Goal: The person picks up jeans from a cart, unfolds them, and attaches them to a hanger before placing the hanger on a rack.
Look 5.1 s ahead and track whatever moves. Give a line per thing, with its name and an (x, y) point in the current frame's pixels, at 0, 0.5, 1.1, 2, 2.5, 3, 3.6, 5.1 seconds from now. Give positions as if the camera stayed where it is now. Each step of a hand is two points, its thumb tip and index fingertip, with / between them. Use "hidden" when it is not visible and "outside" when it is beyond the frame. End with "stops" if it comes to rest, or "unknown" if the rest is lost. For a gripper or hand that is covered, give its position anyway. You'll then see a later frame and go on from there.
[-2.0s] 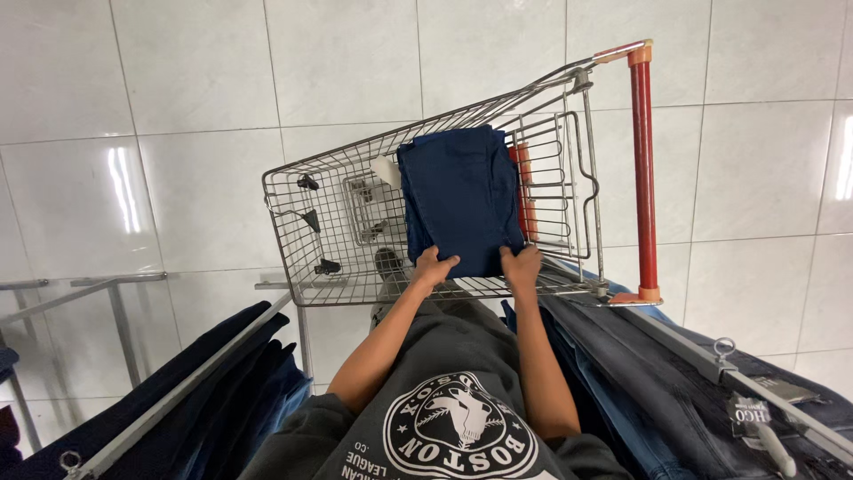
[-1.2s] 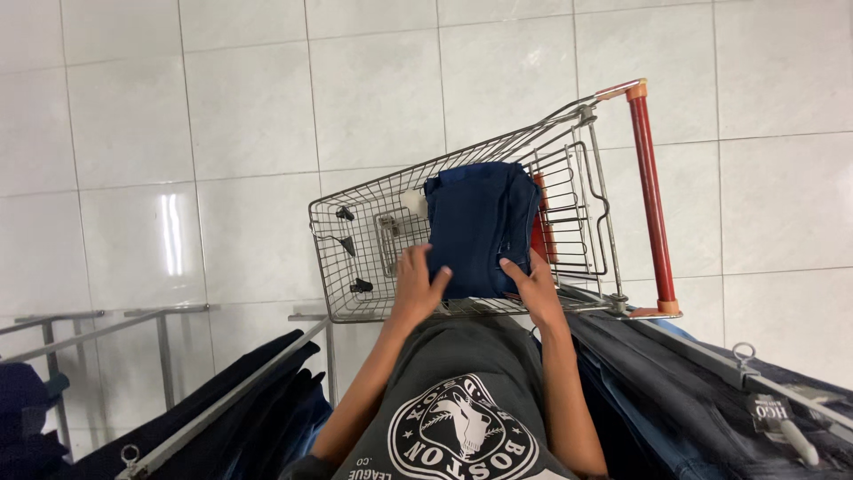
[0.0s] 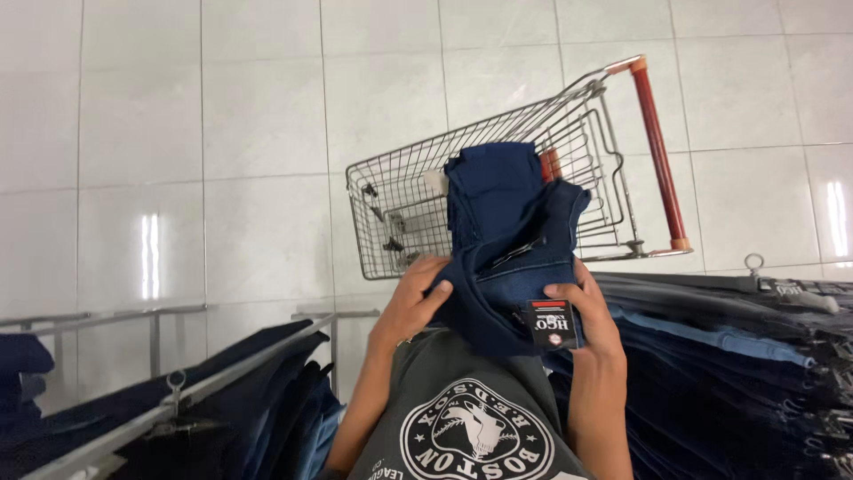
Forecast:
dark blue jeans: (509, 273) (518, 319) outside outside outside outside outside outside
left hand: (454, 275)/(463, 260) (453, 369)/(457, 325) outside/(544, 464) outside outside outside outside outside
right hand: (547, 292)/(550, 257) (581, 325)/(574, 319) (619, 425)/(601, 443) (590, 450)/(591, 409) outside/(603, 468) outside outside outside

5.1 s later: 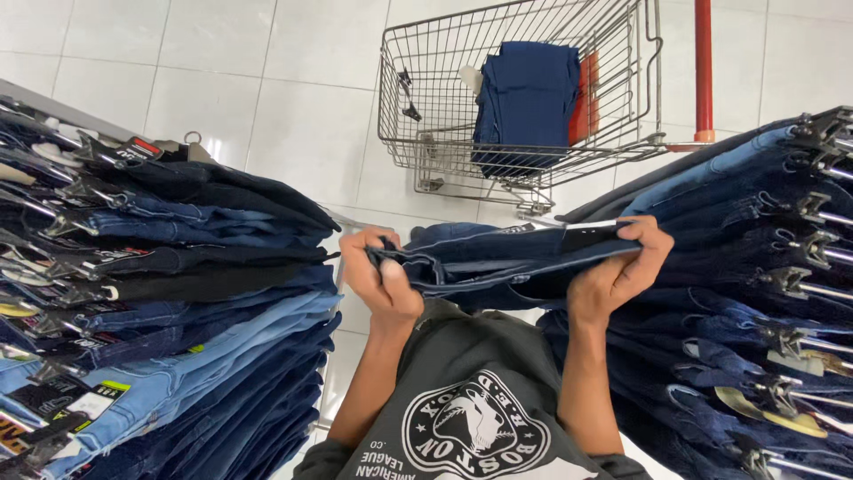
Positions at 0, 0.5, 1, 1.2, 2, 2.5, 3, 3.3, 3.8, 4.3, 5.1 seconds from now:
dark blue jeans: (496, 264) (495, 252) (478, 274) (470, 275) (409, 273) (409, 283) (411, 277) (429, 271) (428, 266) (434, 267) (478, 253)
left hand: (387, 256)/(387, 245) (409, 243)/(389, 218) (514, 305)/(495, 224) (483, 281)/(468, 260) (348, 268)/(331, 258) (378, 298)/(360, 289) (358, 283)/(341, 276) (380, 277)/(361, 269) (391, 267)/(370, 257) (400, 269)/(376, 259) (412, 286)/(376, 230)
right hand: (636, 236)/(617, 238) (587, 228)/(603, 220) (504, 264)/(492, 258) (553, 255)/(518, 226) (479, 287)/(464, 283) (444, 327)/(433, 268) (481, 259)/(475, 255) (518, 244)/(509, 248) (512, 245)/(495, 234) (512, 235)/(492, 232) (571, 233)/(568, 234)

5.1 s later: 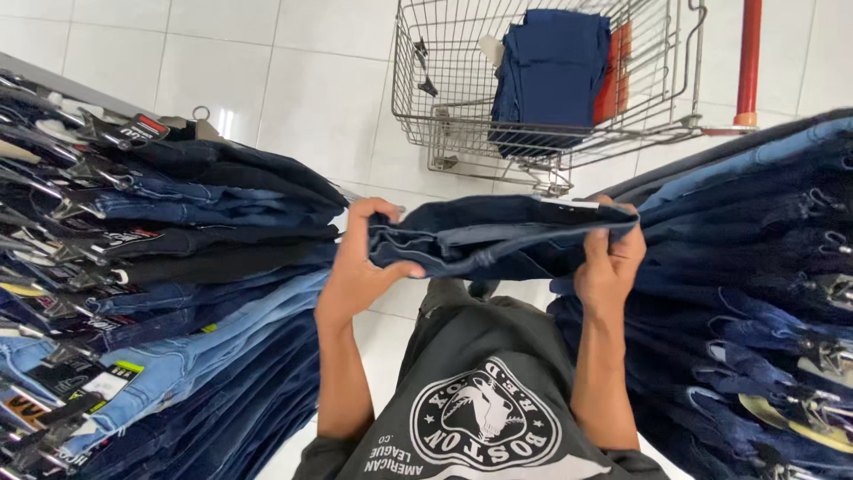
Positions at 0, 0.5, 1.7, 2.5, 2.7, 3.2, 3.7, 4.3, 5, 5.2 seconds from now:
dark blue jeans: (496, 240) (498, 230) (546, 156) (522, 140) (552, 103) (550, 81) (560, 108) (543, 65) (557, 42) (557, 49)
metal clip hanger: (422, 67) (422, 67) (422, 67) (422, 67) (422, 67) (422, 67) (422, 67) outside (563, 39) (558, 29)
left hand: (426, 272)/(389, 212) (397, 202)/(394, 202) (483, 162)/(468, 107) (470, 101)/(480, 109) (497, 59)/(506, 67) (517, 29)/(501, 42) (506, 107)/(496, 84) (500, 50)/(501, 63) (517, 42)/(508, 42) (519, 48)/(508, 42)
right hand: (597, 221)/(593, 222) (626, 235)/(596, 231) (671, 161)/(640, 166) (593, 172)/(584, 177) (630, 99)/(620, 105) (600, 49)/(610, 66) (417, 71)/(414, 65) outside (521, 23)/(526, 37) (516, 7)/(514, 30)

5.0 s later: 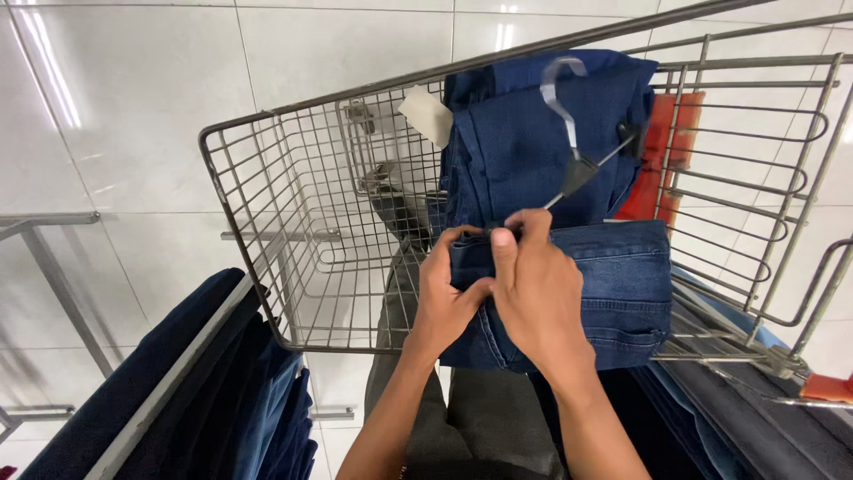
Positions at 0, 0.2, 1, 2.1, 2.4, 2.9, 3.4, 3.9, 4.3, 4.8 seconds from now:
dark blue jeans: (589, 296) (585, 292) (534, 307) (543, 287) (547, 285) (549, 286) (546, 290) (543, 297) (561, 289) (553, 304)
metal clip hanger: (578, 175) (572, 165) (576, 179) (574, 201) (583, 198) (580, 189) (567, 195) (547, 210) (555, 210) (530, 216)
left hand: (503, 279)/(477, 230) (502, 259)/(474, 220) (485, 249)/(480, 227) (467, 243)/(457, 257) (467, 241)/(468, 250) (466, 248)/(469, 240) (454, 247)/(455, 237) (453, 220)/(450, 217) (478, 224)/(448, 198) (638, 200)/(635, 185)
right hand: (506, 232)/(514, 231) (496, 233)/(489, 218) (491, 237)/(481, 189) (503, 207)/(489, 190) (502, 218)/(498, 203) (481, 222)/(487, 214) (462, 233)/(473, 228) (452, 201)/(452, 212) (631, 220)/(643, 205) (642, 215)/(638, 213)

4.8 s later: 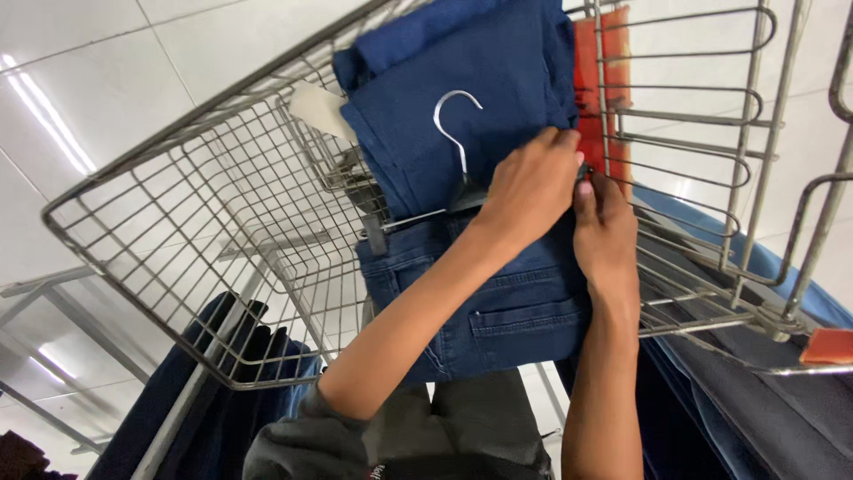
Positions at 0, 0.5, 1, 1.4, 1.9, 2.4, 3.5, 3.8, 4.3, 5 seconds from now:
dark blue jeans: (496, 300) (500, 303) (500, 303) (500, 303) (500, 303) (500, 303) (504, 289) (502, 287) (501, 287) (510, 285)
metal clip hanger: (469, 197) (469, 204) (459, 208) (456, 211) (458, 207) (462, 207) (456, 190) (459, 187) (454, 186) (463, 190)
left hand: (579, 159)/(575, 139) (624, 177)/(605, 167) (619, 197)/(590, 172) (617, 210)/(595, 181) (605, 210)/(619, 169) (593, 211)/(605, 181) (576, 141)/(559, 149) (584, 149)/(568, 161) (577, 155)/(569, 159) (605, 95)/(577, 158)
right hand: (583, 177)/(587, 171) (630, 166)/(614, 174) (637, 177)/(614, 184) (636, 182)/(608, 192) (636, 180)/(613, 188) (627, 182)/(606, 191) (584, 200)/(577, 200) (598, 201)/(594, 201) (596, 206)/(605, 188) (585, 196)/(590, 196)

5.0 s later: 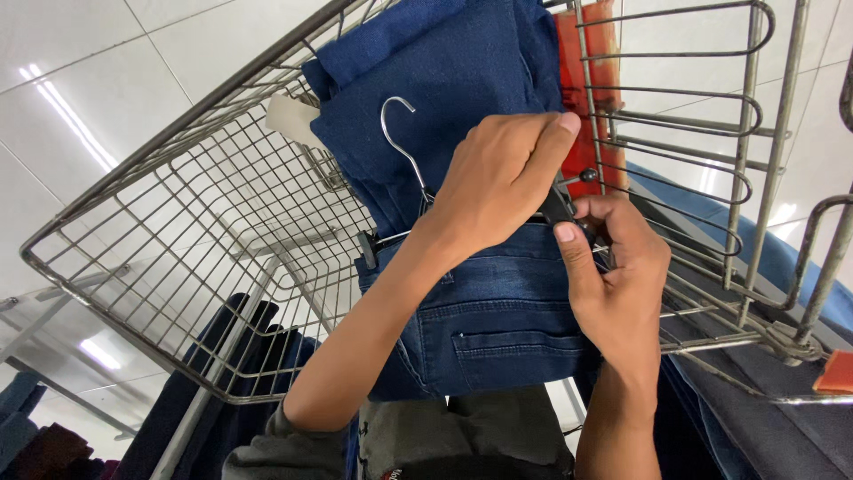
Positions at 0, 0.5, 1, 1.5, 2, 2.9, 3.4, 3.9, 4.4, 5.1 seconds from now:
left hand: (570, 111)/(549, 176) (566, 103)/(528, 180) (601, 138)/(562, 167) (586, 106)/(568, 114) (577, 122)/(549, 174) (595, 123)/(542, 180) (608, 138)/(554, 194) (596, 139)/(554, 187) (594, 140)/(556, 181) (598, 151)/(555, 188)
right hand: (563, 215)/(569, 214) (562, 233)/(577, 194) (552, 223)/(571, 190) (556, 224)/(570, 193) (561, 223)/(568, 200) (595, 218)/(592, 223) (592, 219)/(592, 223) (578, 230)/(582, 224) (577, 231)/(578, 231) (580, 226)/(580, 232)

